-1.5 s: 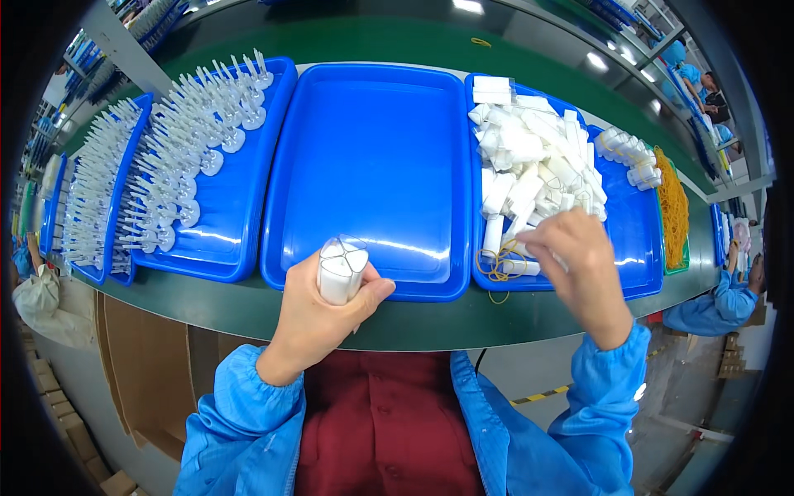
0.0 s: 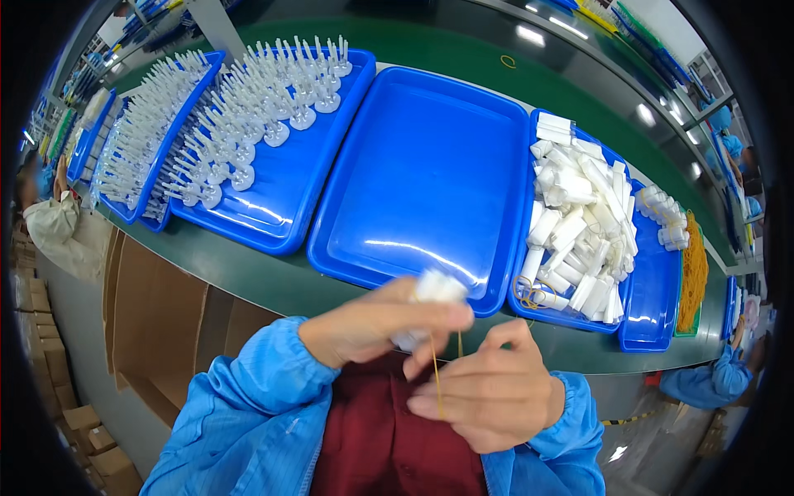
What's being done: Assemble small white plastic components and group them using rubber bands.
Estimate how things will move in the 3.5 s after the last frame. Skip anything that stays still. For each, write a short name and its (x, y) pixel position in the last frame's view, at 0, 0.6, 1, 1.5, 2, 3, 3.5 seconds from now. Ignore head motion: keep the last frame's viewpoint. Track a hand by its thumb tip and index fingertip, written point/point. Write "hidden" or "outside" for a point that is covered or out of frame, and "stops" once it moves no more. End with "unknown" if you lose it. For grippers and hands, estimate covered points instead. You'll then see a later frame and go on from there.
bundle of white plastic components: (429, 308) (466, 314) (497, 292) (585, 297) (666, 228) stops
yellow rubber band: (443, 361) (471, 315) (476, 275) (544, 277) hidden hidden hidden
clear plastic piece with white prongs: hidden hidden hidden hidden hidden (219, 161) (278, 216)
left hand: (461, 320)/(463, 327) (460, 311)/(457, 205) (457, 321)/(433, 208) (500, 337)/(487, 237) (438, 259)/(424, 208) (222, 185)/(225, 167) (275, 244)/(275, 227)
right hand: (442, 410)/(434, 398) (427, 344)/(455, 271) (461, 300)/(486, 261) (529, 308)/(571, 265) (659, 226)/(675, 220) (637, 276)/(638, 259) (559, 297)/(563, 284)

